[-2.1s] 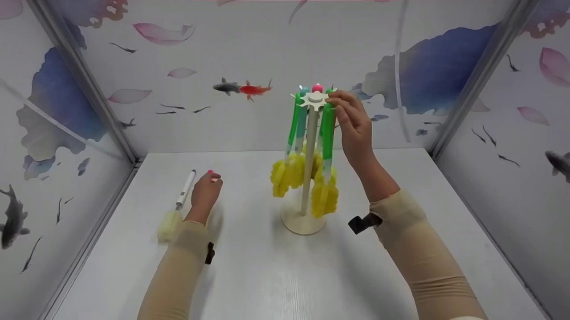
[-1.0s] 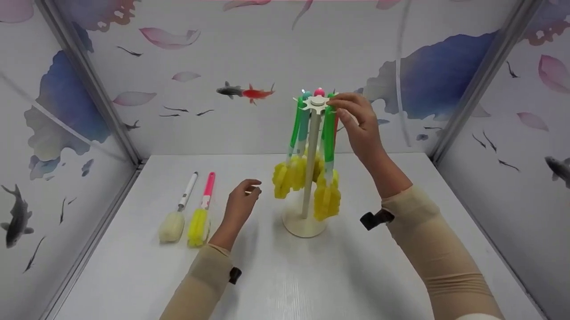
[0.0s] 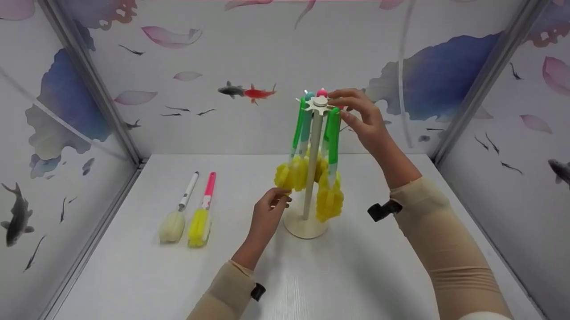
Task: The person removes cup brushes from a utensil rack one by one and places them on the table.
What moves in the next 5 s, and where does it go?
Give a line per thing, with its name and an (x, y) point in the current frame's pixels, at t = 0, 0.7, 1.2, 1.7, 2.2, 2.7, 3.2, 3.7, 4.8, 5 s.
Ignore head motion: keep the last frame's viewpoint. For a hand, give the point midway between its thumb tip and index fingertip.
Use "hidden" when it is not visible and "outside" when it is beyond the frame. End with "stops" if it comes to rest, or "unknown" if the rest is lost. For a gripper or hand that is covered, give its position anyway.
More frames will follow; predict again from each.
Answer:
green-handled yellow sponge brush: (333, 164) (326, 164) (318, 162) (308, 162) (304, 161) (304, 160) (302, 162) (299, 163) (294, 163) (289, 162)
pink-handled yellow sponge brush: hidden (336, 144) (332, 159) (325, 161) stops
left hand: (293, 195) (300, 192) (303, 191) (303, 190) (303, 193) (301, 194) (297, 196) (290, 199) (283, 199) (280, 200)
right hand: (340, 111) (335, 111) (332, 109) (324, 109) (323, 108) (337, 104) (336, 108) stops

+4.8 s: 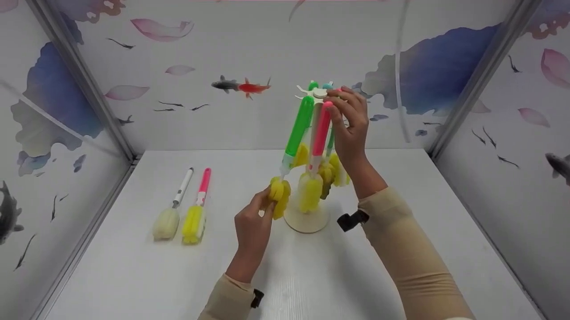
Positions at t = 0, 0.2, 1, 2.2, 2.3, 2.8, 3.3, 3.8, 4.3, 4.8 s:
green-handled yellow sponge brush: (289, 159) (283, 157) (255, 172) (235, 185) (235, 186) (230, 197) (227, 201) stops
left hand: (277, 196) (273, 196) (253, 208) (235, 212) (235, 212) (230, 217) (229, 221) (231, 219) (232, 217) (230, 214)

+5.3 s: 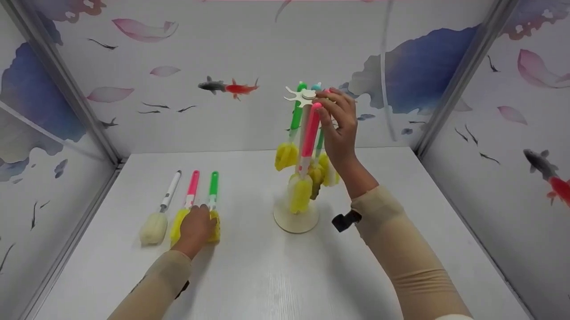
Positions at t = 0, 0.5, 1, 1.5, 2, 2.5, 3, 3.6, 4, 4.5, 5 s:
cream rotating utensil rack: (301, 160) (301, 160) (301, 160) (301, 160) (301, 160) (300, 161) (300, 161) (307, 162) (311, 162) stops
left hand: (216, 215) (219, 214) (232, 217) (246, 219) (262, 222) (276, 217) (278, 214) (284, 212) (289, 200) (299, 194) (300, 190)
right hand: (320, 107) (319, 106) (320, 106) (323, 103) (322, 101) (322, 103) (319, 105) (324, 105) (323, 105) (325, 106) (336, 101)

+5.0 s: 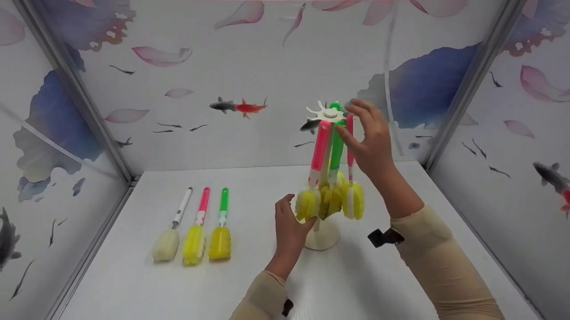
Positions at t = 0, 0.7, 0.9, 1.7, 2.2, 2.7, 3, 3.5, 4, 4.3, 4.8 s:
pink-handled yellow sponge brush: (314, 173) (315, 174) (314, 173) (311, 177) (311, 178) (312, 176) (312, 175) (311, 177) (311, 180) (309, 180) (305, 182)
left hand: (310, 206) (309, 207) (308, 209) (302, 216) (303, 220) (303, 219) (303, 219) (301, 221) (301, 223) (297, 225) (296, 229)
right hand: (344, 119) (354, 115) (354, 113) (349, 118) stops

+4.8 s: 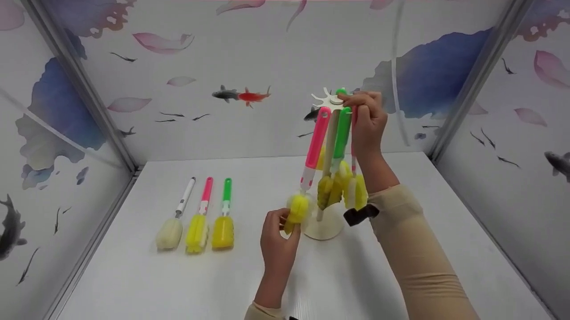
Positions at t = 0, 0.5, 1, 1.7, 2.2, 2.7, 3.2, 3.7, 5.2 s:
pink-handled yellow sponge brush: (309, 171) (287, 169) (268, 175) (258, 192) (253, 201) (251, 205) stops
left hand: (299, 217) (283, 217) (269, 215) (259, 222) (258, 225) (256, 226) (257, 225) (258, 222) (281, 205)

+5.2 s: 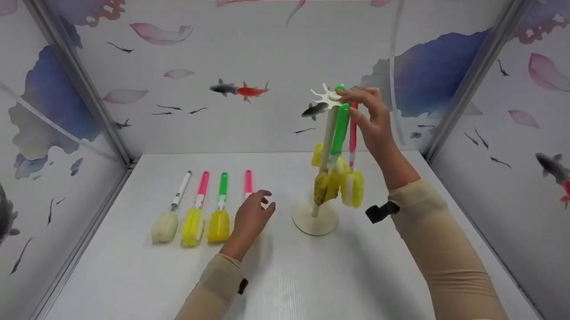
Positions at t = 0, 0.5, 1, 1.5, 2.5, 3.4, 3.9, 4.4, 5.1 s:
left hand: (277, 200) (292, 200) (300, 198) (306, 194) (322, 184) (325, 182) (324, 184) (322, 187) (319, 188)
right hand: (349, 105) (352, 100) (348, 104) (346, 107) (361, 102) stops

